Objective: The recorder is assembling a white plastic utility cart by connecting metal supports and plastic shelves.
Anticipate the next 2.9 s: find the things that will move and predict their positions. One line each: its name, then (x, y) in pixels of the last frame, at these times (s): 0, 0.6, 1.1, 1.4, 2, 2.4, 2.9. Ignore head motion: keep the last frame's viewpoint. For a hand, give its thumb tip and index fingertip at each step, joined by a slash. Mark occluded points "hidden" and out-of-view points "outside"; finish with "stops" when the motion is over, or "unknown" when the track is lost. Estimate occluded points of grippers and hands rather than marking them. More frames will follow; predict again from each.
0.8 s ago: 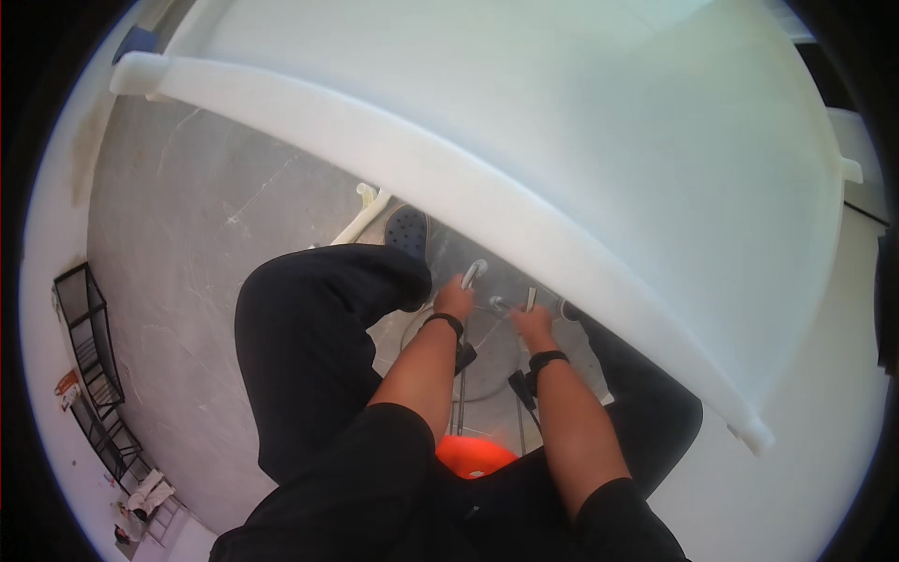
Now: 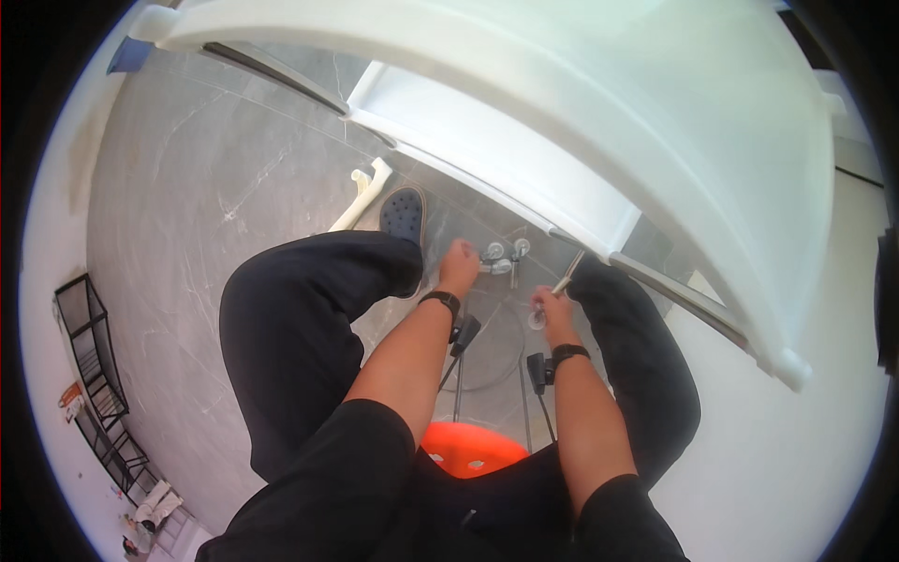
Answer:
white three-tier utility cart: (520, 140) (539, 120) (557, 126) (551, 128) (537, 104) (539, 85) (574, 46)
caster wheel with metal stem: (544, 309) (590, 292) (618, 264) (628, 242) hidden hidden hidden
left hand: (471, 251)/(465, 242) (397, 135)/(422, 128) (415, 120)/(418, 122) (383, 119)/(384, 122) (387, 167)/(384, 173) (382, 165)/(385, 176) (376, 138)/(369, 154)
right hand: (538, 289)/(538, 288) (586, 244)/(595, 245) (617, 222)/(618, 232) (627, 202)/(629, 217) (602, 233)/(613, 238) (583, 246)/(590, 247) (611, 233)/(615, 233)

